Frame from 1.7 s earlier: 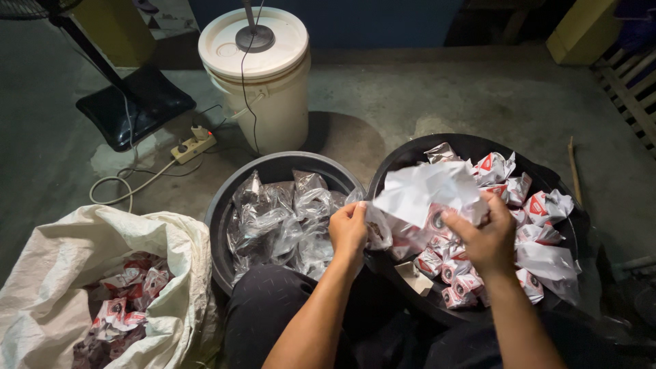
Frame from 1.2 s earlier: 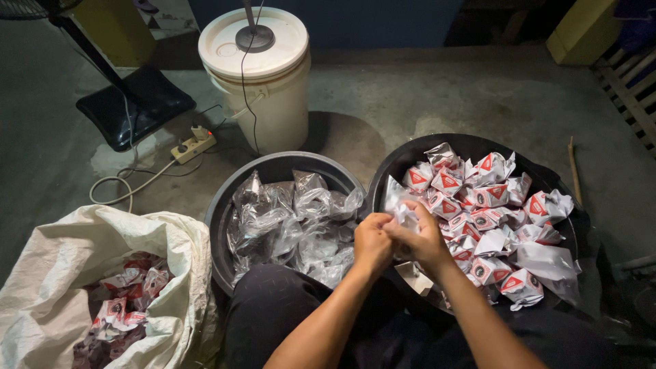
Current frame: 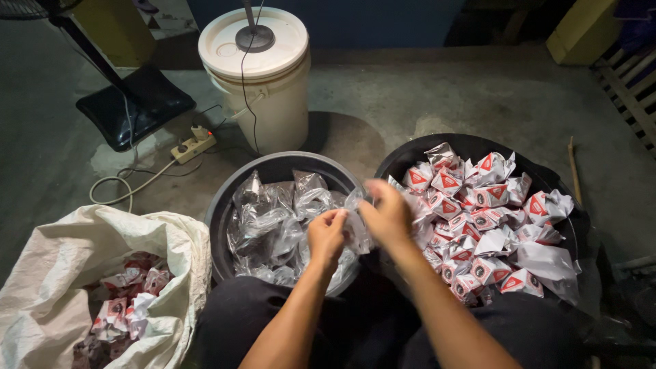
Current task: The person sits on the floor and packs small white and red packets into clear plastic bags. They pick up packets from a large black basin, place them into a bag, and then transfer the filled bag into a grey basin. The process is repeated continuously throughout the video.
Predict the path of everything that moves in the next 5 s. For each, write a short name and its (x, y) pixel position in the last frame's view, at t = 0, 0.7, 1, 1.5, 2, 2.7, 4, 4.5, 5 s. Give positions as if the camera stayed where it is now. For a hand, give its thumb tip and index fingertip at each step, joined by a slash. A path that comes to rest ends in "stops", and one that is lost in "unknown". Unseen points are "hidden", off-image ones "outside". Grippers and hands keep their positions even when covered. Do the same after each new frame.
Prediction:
white and red paper packet: (429, 262) (429, 262) (429, 262) (426, 262) (422, 263) (391, 207) (441, 197) (418, 220) (416, 217)
clear plastic bag with dark contents: (356, 223) (374, 237) (361, 232) (331, 216) (331, 217) (383, 235) (373, 226) (367, 238) (371, 236)
left hand: (344, 211)/(351, 214) (365, 236)/(365, 229) (342, 212)/(338, 207) (314, 206)/(308, 194) (318, 207)/(318, 195) (388, 218)/(389, 202) (363, 210)/(361, 204) (363, 211)/(366, 210) (373, 201)/(375, 201)
right hand: (357, 200)/(368, 181) (390, 223)/(393, 216) (430, 220)/(429, 215) (416, 269)/(434, 257) (420, 268)/(429, 254) (381, 247)/(412, 182) (459, 224)/(459, 189) (431, 240)/(426, 214) (415, 241)/(419, 200)

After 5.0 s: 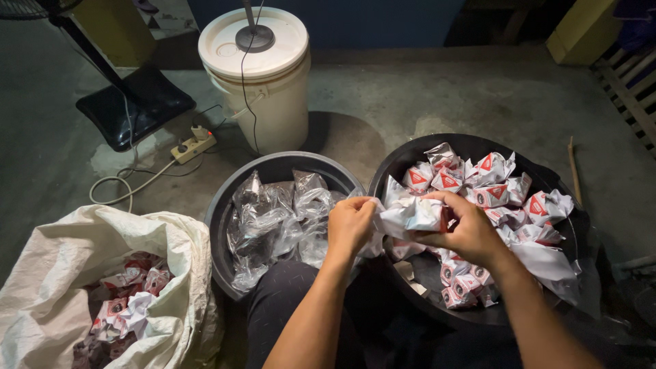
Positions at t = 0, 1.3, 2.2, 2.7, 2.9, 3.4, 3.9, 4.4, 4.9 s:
white and red paper packet: (414, 216) (412, 215) (404, 213) (403, 209) (404, 209) (418, 184) (400, 191) (395, 178) (213, 186)
clear plastic bag with dark contents: (370, 236) (371, 236) (370, 236) (369, 236) (369, 236) (369, 230) (383, 234) (361, 228) (312, 216)
left hand: (372, 201)/(375, 201) (374, 198)/(374, 199) (364, 195)/(365, 195) (360, 195)/(362, 197) (360, 195)/(361, 196) (362, 196)/(363, 196) (386, 210)/(386, 205) (353, 201)/(355, 200) (307, 201)/(307, 196)
right hand: (414, 241)/(418, 200) (418, 234)/(416, 192) (404, 230)/(408, 192) (402, 226)/(408, 182) (407, 232)/(410, 187) (434, 208)/(436, 173) (391, 196)/(387, 193) (377, 191)/(376, 182) (190, 207)/(209, 209)

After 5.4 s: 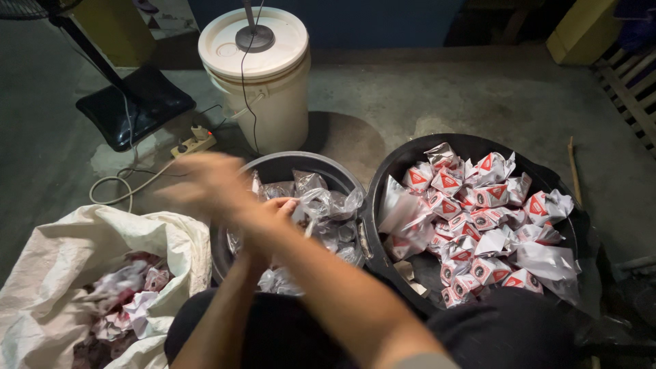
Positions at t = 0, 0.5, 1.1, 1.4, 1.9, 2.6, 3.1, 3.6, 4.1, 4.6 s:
clear plastic bag with dark contents: (311, 220) (307, 230) (311, 226) (296, 230) (281, 243) (288, 250) (290, 260) (285, 260) (263, 191) (278, 224)
left hand: (293, 204)/(296, 203) (303, 211)/(306, 212) (290, 216)/(293, 208) (302, 243)/(289, 191) (284, 236)/(285, 225) (284, 252)/(283, 236) (294, 266)/(291, 249) (269, 239)/(275, 229) (246, 174)/(259, 161) (263, 203)/(265, 196)
right hand: (168, 197)/(175, 180) (310, 216)/(317, 214) (319, 227)/(319, 208) (309, 233)/(303, 229) (379, 233)/(378, 226) (390, 252)/(389, 235) (390, 261)/(391, 241) (383, 262)/(384, 242) (378, 263)/(379, 244) (366, 264)/(367, 243)

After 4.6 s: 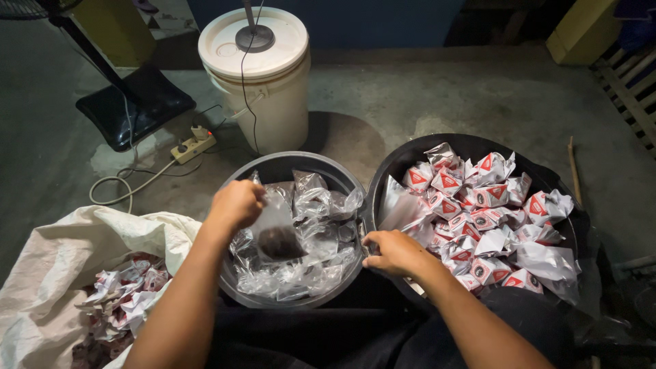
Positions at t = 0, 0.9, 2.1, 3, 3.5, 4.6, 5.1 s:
clear plastic bag with dark contents: (277, 225) (287, 268) (269, 274) (235, 257) (242, 277) (269, 282) (271, 281)
clear plastic bag with dark contents: (251, 198) (251, 198) (251, 198) (251, 198) (251, 198) (251, 198) (264, 205)
left hand: (262, 204)/(264, 197) (289, 268)/(291, 258) (268, 281)/(257, 265) (221, 238)/(220, 237) (241, 258)/(241, 253) (259, 247)/(259, 233) (250, 196)/(254, 193)
right hand: (365, 265)/(365, 244) (368, 266)/(367, 244) (362, 275)/(365, 256) (246, 254)/(245, 254) (251, 280)/(256, 274) (292, 287)/(300, 281) (287, 228)/(297, 200)

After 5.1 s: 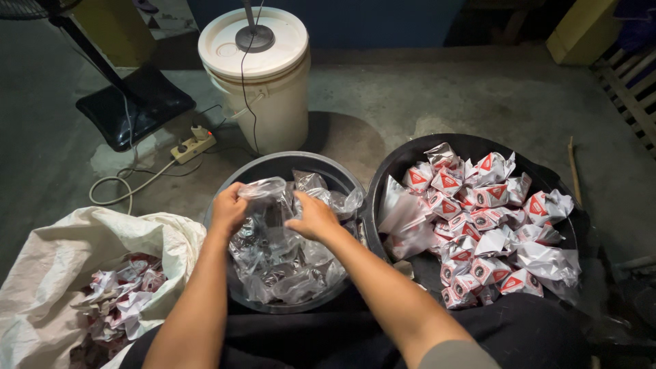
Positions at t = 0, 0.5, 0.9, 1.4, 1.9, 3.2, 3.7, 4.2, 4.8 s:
clear plastic bag with dark contents: (264, 203) (307, 260) (316, 268) (312, 274) hidden hidden hidden hidden hidden
clear plastic bag with dark contents: (311, 186) (311, 186) (311, 186) (319, 196) (321, 259) (328, 252) hidden hidden hidden
clear plastic bag with dark contents: hidden (281, 198) (281, 198) (281, 198) (281, 198) (281, 198) (294, 201) (290, 197) (297, 234)
left hand: (250, 194)/(255, 191) (314, 250)/(308, 249) (317, 272)/(321, 255) (300, 218)/(285, 195) (319, 245)/(323, 238) (267, 277)/(276, 254) (289, 280)/(293, 250) (299, 258)/(282, 241) (293, 246)/(294, 229)
right hand: (287, 226)/(297, 198) (316, 250)/(313, 246) (329, 241)/(331, 238) (319, 173)/(319, 167) (326, 251)/(319, 240) (277, 266)/(276, 260) (297, 214)/(293, 202) (301, 168)/(300, 166) (295, 226)/(294, 221)

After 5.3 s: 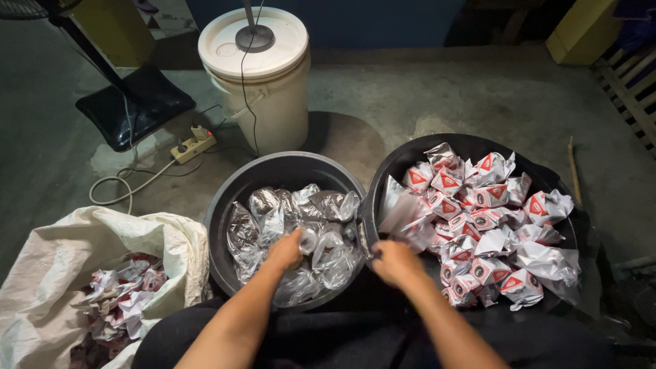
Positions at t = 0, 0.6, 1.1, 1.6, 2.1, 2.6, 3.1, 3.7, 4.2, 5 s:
empty clear plastic bag: (402, 210) (402, 210) (402, 210) (402, 210) (402, 210) (402, 210) (402, 210) (406, 206) (445, 231) (454, 219)
left hand: (295, 251)/(300, 233) (253, 218)/(254, 204) (270, 245)/(271, 227) (275, 220)/(269, 211) (181, 264)/(165, 264) (195, 296)/(180, 288) (214, 244)/(203, 270) (391, 232)/(378, 208) (424, 251)/(425, 235) (396, 231)/(389, 234)
right hand: (374, 263)/(375, 249) (419, 287)/(422, 272) (426, 298)/(430, 286) (420, 297)/(426, 284) (387, 266)/(390, 255) (453, 256)/(457, 251) (421, 240)/(425, 227) (423, 210)/(424, 200) (452, 221)/(450, 212) (489, 191)/(493, 185)

